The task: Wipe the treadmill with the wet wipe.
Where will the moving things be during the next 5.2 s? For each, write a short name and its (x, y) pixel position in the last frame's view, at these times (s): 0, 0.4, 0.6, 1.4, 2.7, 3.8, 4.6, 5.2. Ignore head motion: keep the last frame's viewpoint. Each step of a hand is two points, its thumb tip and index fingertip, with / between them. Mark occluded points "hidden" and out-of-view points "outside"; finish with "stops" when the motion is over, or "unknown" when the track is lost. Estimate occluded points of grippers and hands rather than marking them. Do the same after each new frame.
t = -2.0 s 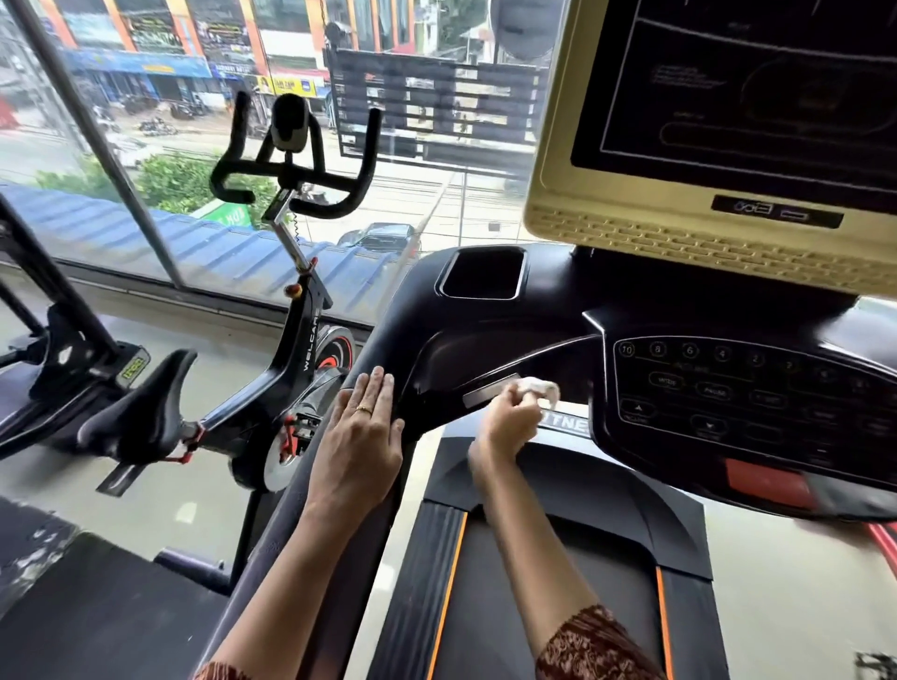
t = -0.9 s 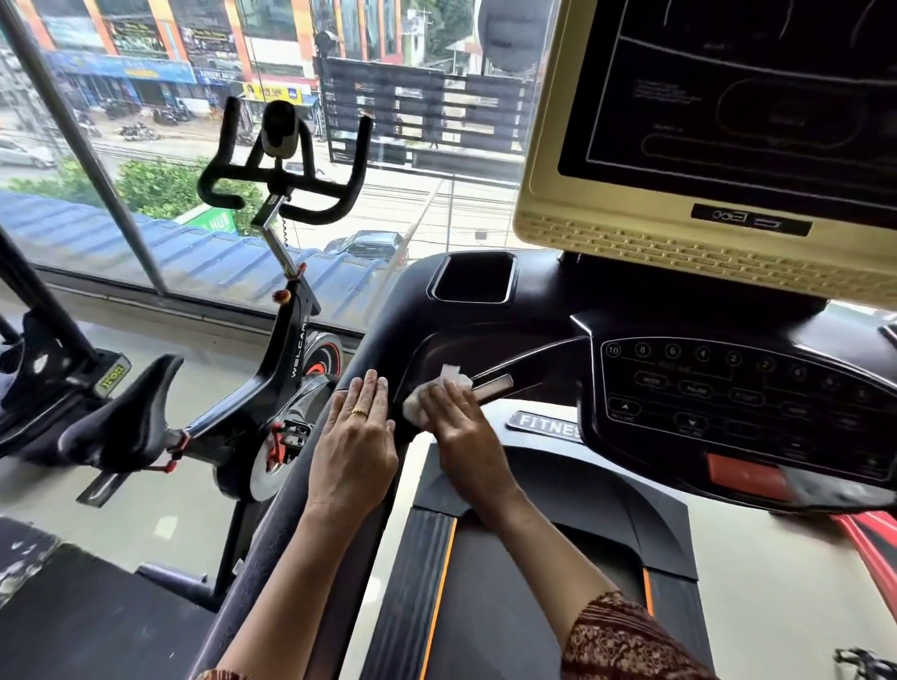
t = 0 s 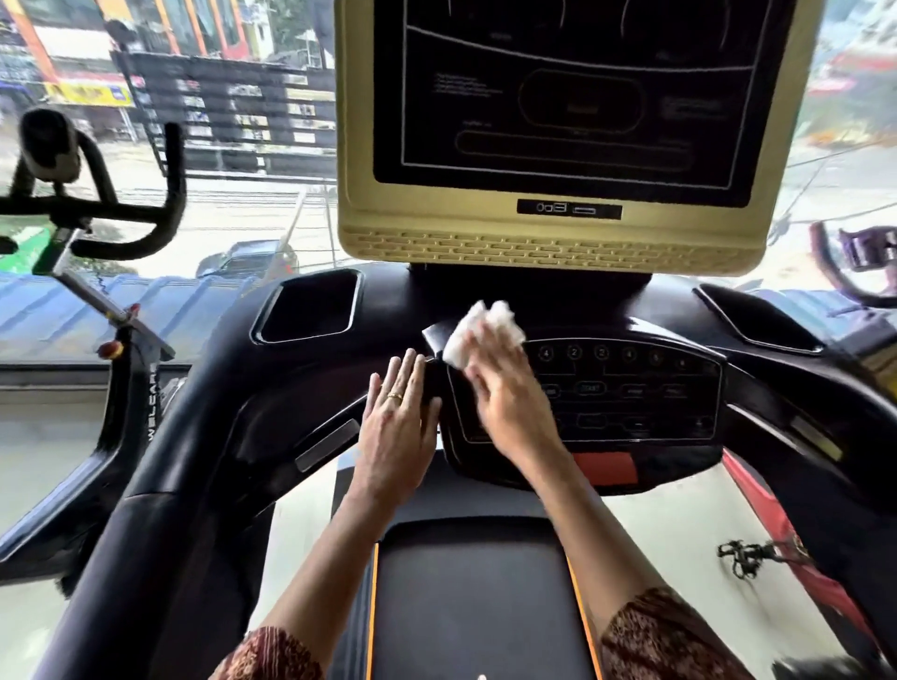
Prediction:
white wet wipe: (481, 328) (473, 326) (487, 333) (539, 339) (608, 457) (696, 347) (707, 384) (689, 342)
left hand: (436, 398)/(417, 360) (440, 402)/(416, 361) (439, 401)/(415, 360) (440, 406)/(415, 359) (497, 456)/(487, 410) (611, 416)/(575, 364) (618, 414)/(577, 365) (611, 416)/(578, 365)
right hand: (486, 366)/(489, 332) (489, 342)/(485, 325) (474, 386)/(473, 352) (492, 372)/(500, 330) (603, 471)/(617, 436) (680, 386)/(684, 347) (690, 405)/(691, 363) (656, 376)/(659, 335)

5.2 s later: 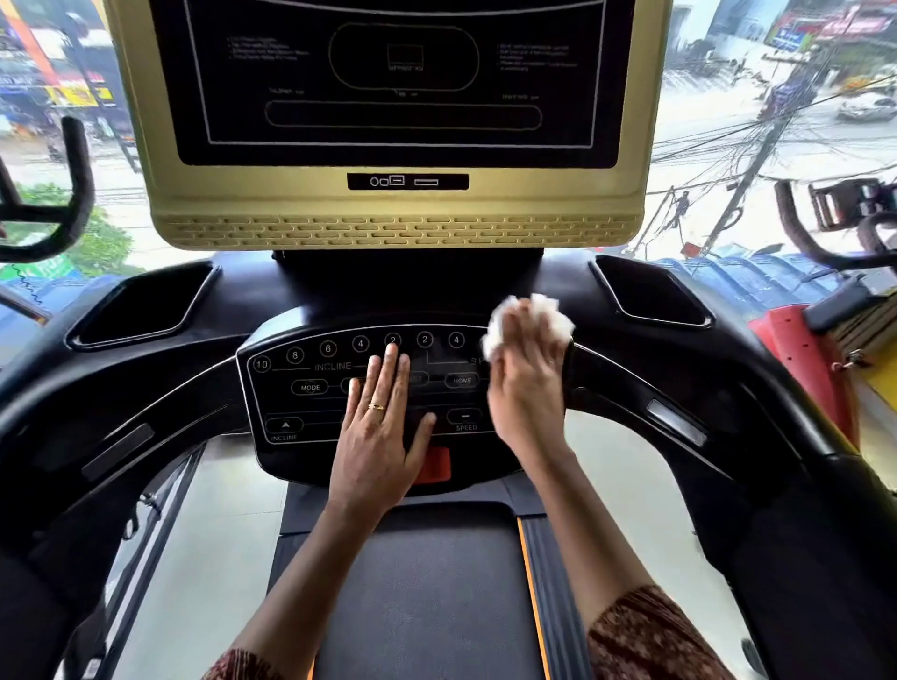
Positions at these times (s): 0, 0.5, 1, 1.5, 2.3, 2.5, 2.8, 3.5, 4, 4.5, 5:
white wet wipe: (527, 322) (439, 331) (402, 321) (347, 337) (339, 342) (265, 386) (452, 400) (363, 386) (423, 441) (554, 365) (545, 399)
left hand: (428, 409)/(398, 355) (338, 401)/(310, 352) (312, 402)/(287, 352) (291, 402)/(267, 351) (231, 407)/(209, 360) (223, 415)/(206, 362) (266, 428)/(249, 374) (327, 431)/(312, 377) (356, 433)/(335, 384) (455, 421)/(432, 368) (456, 424)/(433, 367)
right hand: (490, 362)/(498, 316) (410, 360)/(425, 320) (372, 367)/(381, 321) (328, 370)/(335, 324) (311, 370)/(330, 328) (250, 424)/(237, 375) (407, 424)/(457, 389) (351, 424)/(348, 373) (439, 471)/(438, 431) (531, 393)/(543, 348) (531, 414)/(539, 373)

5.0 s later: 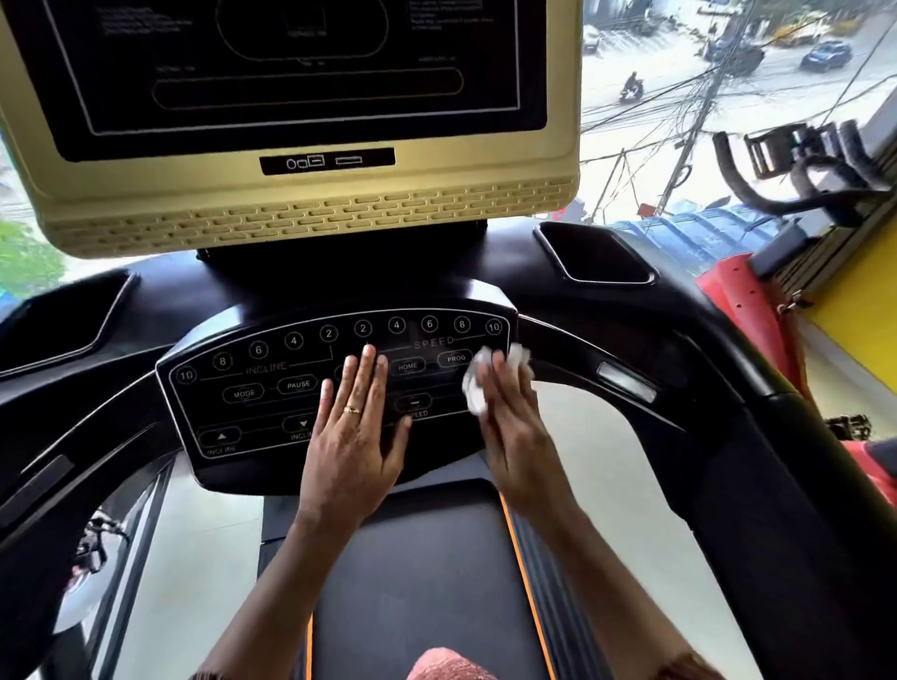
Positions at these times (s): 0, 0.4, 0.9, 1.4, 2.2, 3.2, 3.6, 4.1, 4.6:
white wet wipe: (493, 376) (448, 406) (346, 442) (281, 464) (145, 359) (287, 486) (432, 439) (448, 385) (405, 336)
left hand: (405, 413)/(375, 356) (398, 411)/(374, 358) (290, 448)/(273, 400) (249, 468)/(239, 414) (126, 448)/(106, 397) (209, 464)/(201, 412) (268, 453)/(247, 401) (317, 418)/(285, 368) (319, 396)/(283, 348)
right hand: (480, 392)/(486, 349) (421, 444)/(430, 399) (308, 476)/(321, 439) (281, 497)/(280, 452) (172, 396)/(163, 346) (290, 498)/(298, 445) (437, 446)/(453, 412) (449, 391)/(472, 352) (404, 360)/(418, 307)

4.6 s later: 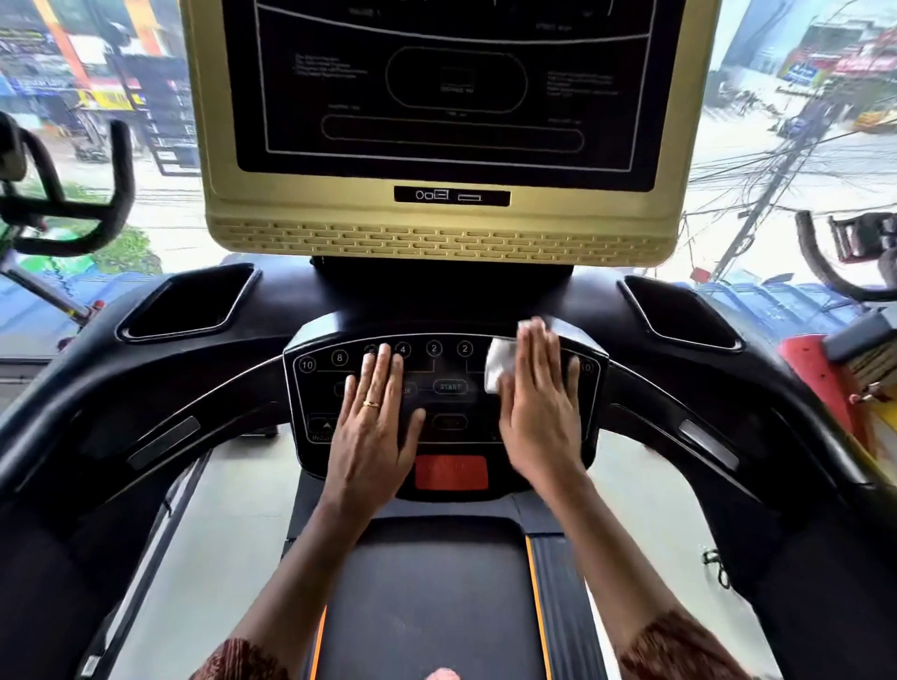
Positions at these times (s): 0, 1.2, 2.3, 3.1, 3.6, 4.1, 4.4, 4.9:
white wet wipe: (502, 363) (509, 452) (287, 338) (448, 462) (505, 465) (455, 433) (424, 413) (409, 187)
left hand: (419, 405)/(392, 356) (447, 416)/(432, 362) (270, 405)/(257, 361) (325, 457)/(315, 404) (365, 466)/(357, 415) (371, 462)/(355, 411) (392, 404)/(369, 356) (308, 182)/(319, 181)
right hand: (498, 385)/(518, 339) (528, 462)/(547, 424) (281, 379)/(288, 334) (452, 471)/(471, 435) (497, 481)/(516, 456) (522, 476)/(531, 442) (441, 386)/(437, 369) (407, 210)/(409, 172)

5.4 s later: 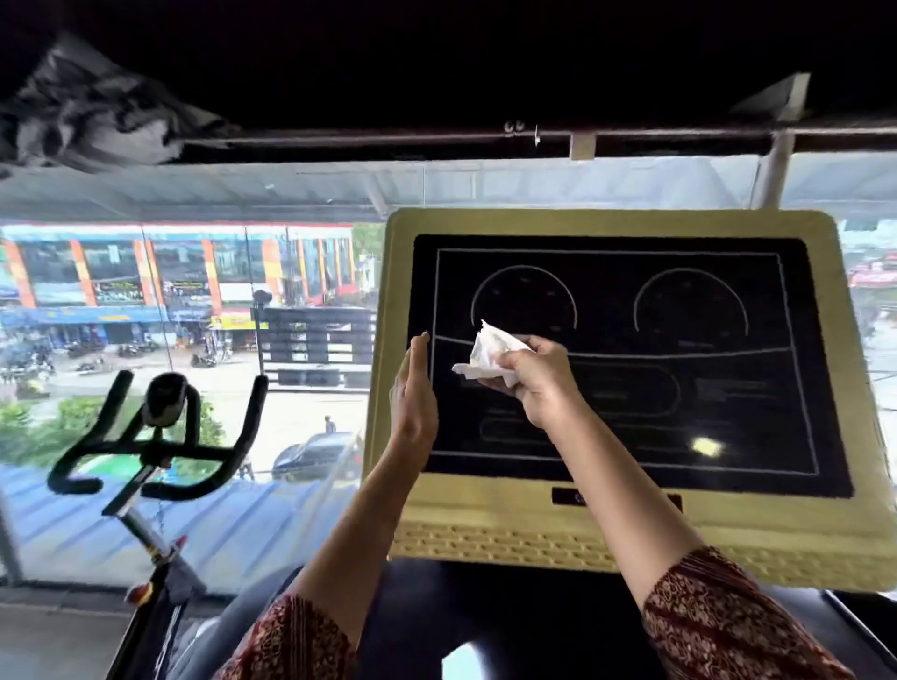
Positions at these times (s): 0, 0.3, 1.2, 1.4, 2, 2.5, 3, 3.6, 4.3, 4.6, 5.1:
white wet wipe: (491, 355) (417, 273) (470, 212) (499, 220) (451, 243) (507, 252) (617, 222) (542, 256) (632, 226) (697, 218) (673, 232)
left hand: (414, 336)/(426, 330) (379, 301)/(373, 284) (417, 273)/(405, 235) (421, 275)/(416, 242) (420, 272)/(415, 243) (462, 268)/(449, 238) (510, 270)/(493, 237) (509, 270)/(492, 238) (562, 270)/(548, 236) (601, 276)/(578, 245) (608, 280)/(585, 248)
right hand: (496, 362)/(493, 342) (424, 300)/(412, 262) (462, 231)/(472, 198) (456, 236)/(467, 201) (451, 276)/(443, 238) (503, 276)/(496, 242) (590, 248)/(602, 207) (548, 277)/(535, 233) (615, 254)/(619, 208) (663, 247)/(667, 196) (664, 266)/(660, 215)

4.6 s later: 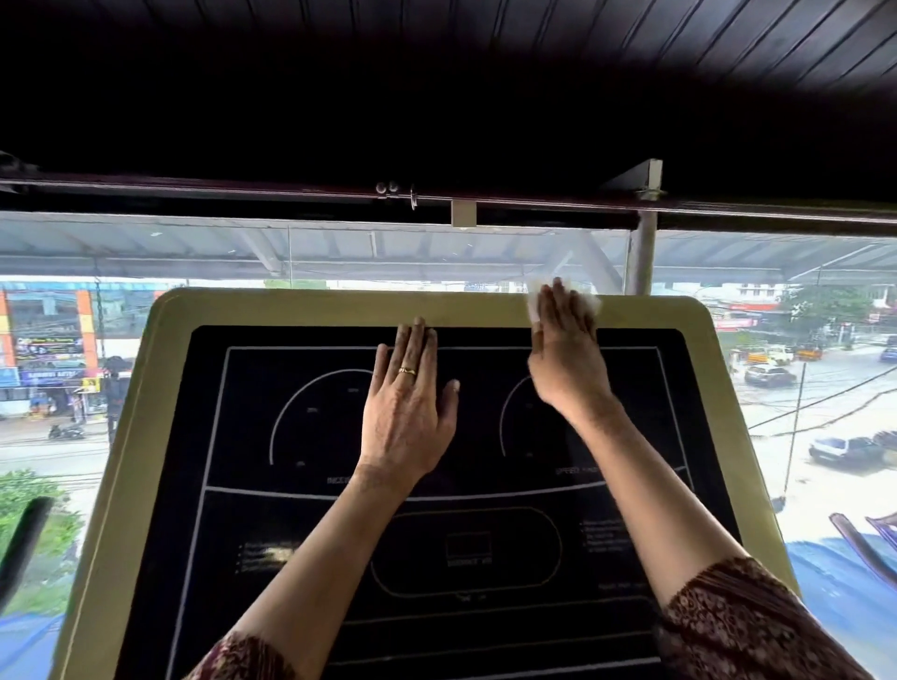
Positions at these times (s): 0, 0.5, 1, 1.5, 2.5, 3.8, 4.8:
white wet wipe: (562, 304) (538, 321) (537, 337) (592, 316) (695, 395) (603, 345) (615, 434)
left hand: (453, 378)/(426, 335) (462, 383)/(435, 339) (478, 382)/(451, 339) (568, 365)/(539, 325) (619, 383)/(592, 339) (490, 434)/(466, 383) (486, 470)/(466, 418)
right hand: (528, 337)/(527, 277) (531, 361)/(521, 300) (536, 386)/(521, 331) (597, 355)/(575, 298) (684, 424)/(680, 371) (562, 383)/(563, 327) (595, 486)/(595, 425)

